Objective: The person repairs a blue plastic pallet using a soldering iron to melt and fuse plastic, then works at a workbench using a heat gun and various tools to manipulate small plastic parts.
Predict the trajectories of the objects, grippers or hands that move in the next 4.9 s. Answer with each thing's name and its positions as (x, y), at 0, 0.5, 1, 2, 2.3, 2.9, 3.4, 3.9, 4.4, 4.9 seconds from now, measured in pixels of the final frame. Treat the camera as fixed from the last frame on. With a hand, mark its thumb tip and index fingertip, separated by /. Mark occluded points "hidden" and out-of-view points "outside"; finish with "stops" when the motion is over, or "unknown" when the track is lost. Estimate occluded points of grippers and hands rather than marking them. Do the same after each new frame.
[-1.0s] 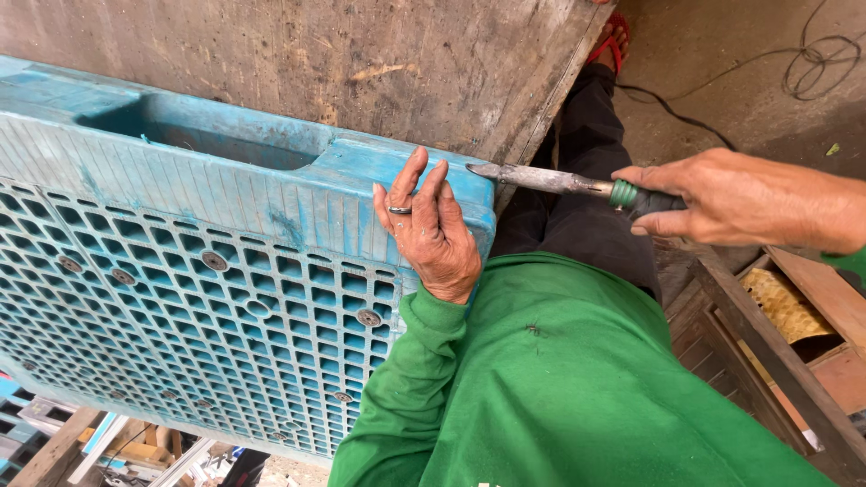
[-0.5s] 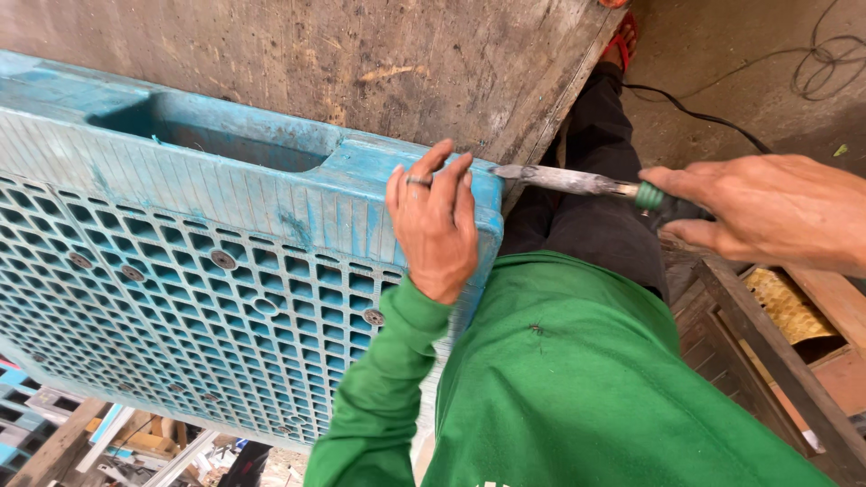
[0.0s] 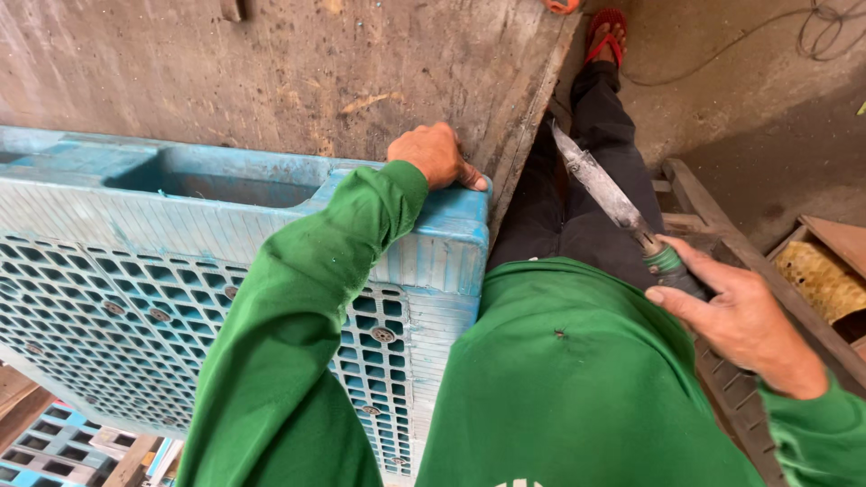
soldering iron with green collar: (636, 227) (612, 251) (588, 247) (592, 203) (577, 181) (611, 236) (601, 203) (580, 179) (575, 175) (592, 213)
blue plastic pallet: (223, 298) (222, 298) (232, 295) (224, 299) (214, 304) (216, 310) (215, 305) (195, 303) (194, 310) (203, 321)
small blue plastic strip: hidden hidden hidden (431, 204) (424, 201) (418, 197) (412, 192) (403, 195) stops
left hand: (482, 187)/(451, 157) (440, 177)/(414, 158) (468, 195)/(455, 199) (451, 173)/(447, 169) (442, 169)/(438, 164) (436, 164)/(432, 161) (424, 157)/(420, 154) (412, 155)/(407, 154) stops
right hand: (654, 295)/(658, 241) (635, 311)/(635, 255) (613, 303)/(610, 244) (641, 250)/(626, 194) (639, 220)/(610, 163) (649, 288)/(632, 233) (654, 242)/(626, 193) (633, 215)/(604, 163) (629, 213)/(598, 153) (628, 262)/(610, 200)

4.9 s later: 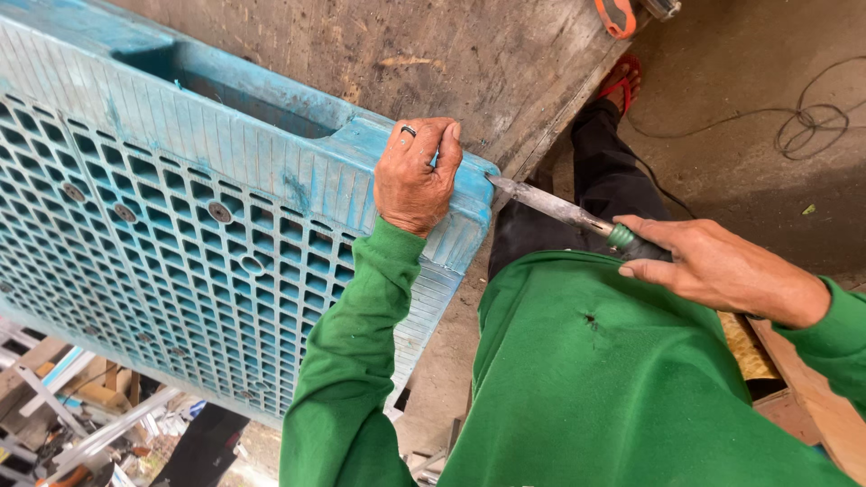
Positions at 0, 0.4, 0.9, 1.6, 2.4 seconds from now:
soldering iron with green collar: (595, 225) (593, 226) (567, 269) (566, 280) (583, 269)
blue plastic pallet: (211, 222) (220, 239) (231, 259) (226, 258) (223, 246)
left hand: (455, 129)/(451, 128) (454, 138)/(450, 138) (466, 138)/(458, 138) (506, 183)/(453, 185) (459, 167)/(414, 143)
right hand: (616, 274)/(612, 217) (609, 276)/(612, 212) (575, 320)/(581, 273) (558, 329)/(571, 292) (575, 319)/(592, 282)

